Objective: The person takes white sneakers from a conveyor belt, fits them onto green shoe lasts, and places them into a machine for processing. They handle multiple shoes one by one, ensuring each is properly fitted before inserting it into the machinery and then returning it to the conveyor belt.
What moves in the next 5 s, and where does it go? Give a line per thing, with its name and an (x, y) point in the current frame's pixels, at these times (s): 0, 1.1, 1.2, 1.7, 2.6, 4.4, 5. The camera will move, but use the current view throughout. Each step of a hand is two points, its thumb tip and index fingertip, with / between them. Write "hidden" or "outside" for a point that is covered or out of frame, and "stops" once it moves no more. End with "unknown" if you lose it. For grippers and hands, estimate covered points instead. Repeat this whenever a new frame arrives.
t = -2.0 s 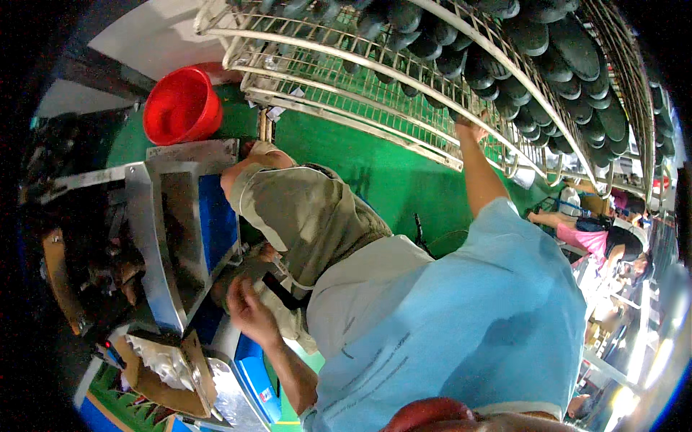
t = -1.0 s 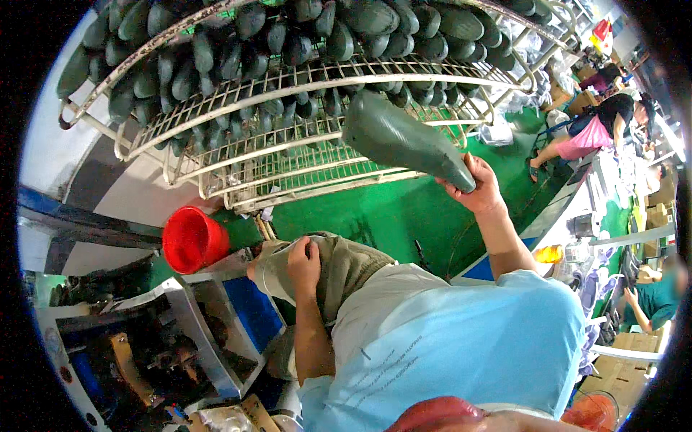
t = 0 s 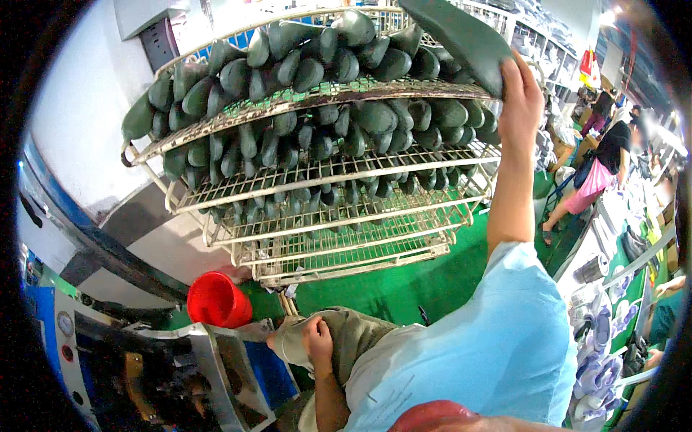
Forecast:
pair of green shoe lasts: hidden hidden hidden hidden hidden (357, 220) (378, 244)
right hand: (506, 63)/(502, 50) (388, 254)/(382, 245) (392, 234)/(396, 218) (384, 233)/(379, 217) (445, 217)/(419, 192) (369, 241)/(364, 233) (398, 271)/(381, 258)

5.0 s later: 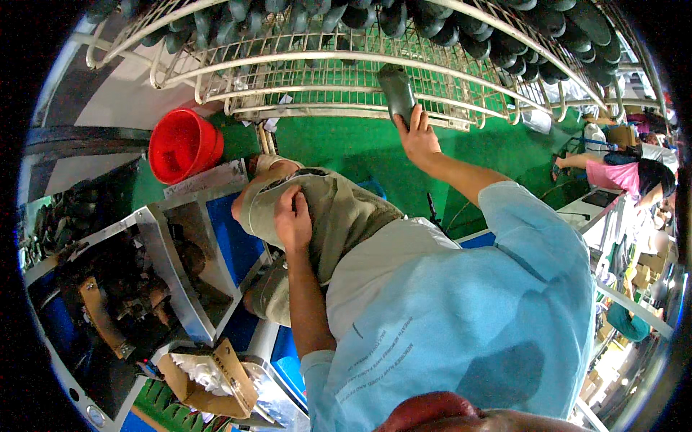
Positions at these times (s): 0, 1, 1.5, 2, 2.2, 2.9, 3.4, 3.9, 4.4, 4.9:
pair of green shoe lasts: (398, 93) (367, 44) (366, 49) (376, 79) (374, 79) (372, 80) (376, 71) (370, 66) (453, 138) hidden
right hand: (412, 134)/(398, 112) (365, 56)/(370, 47) (386, 55)/(382, 47) (392, 108)/(378, 87) (388, 108)/(375, 87) (377, 120)/(376, 91) (381, 79)/(398, 74) (378, 74)/(394, 76) (497, 143)/(492, 144) unknown

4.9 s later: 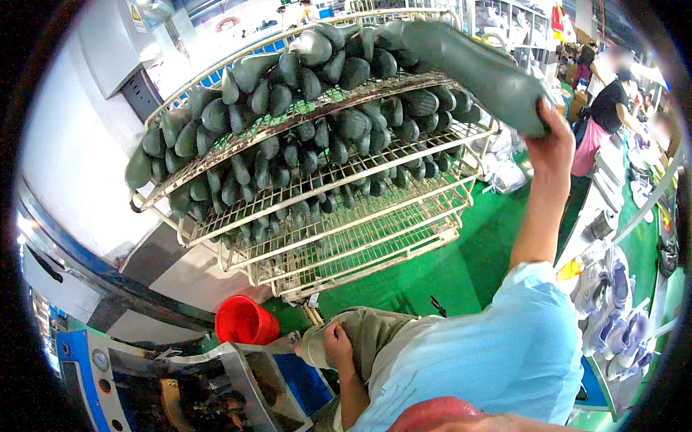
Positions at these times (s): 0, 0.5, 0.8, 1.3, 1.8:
pair of green shoe lasts: (476, 73) (438, 13) hidden hidden hidden
right hand: (546, 104)/(535, 93) (445, 13)/(459, 17) (462, 13)/(467, 6) (362, 254)/(349, 243) (330, 247)/(326, 235)

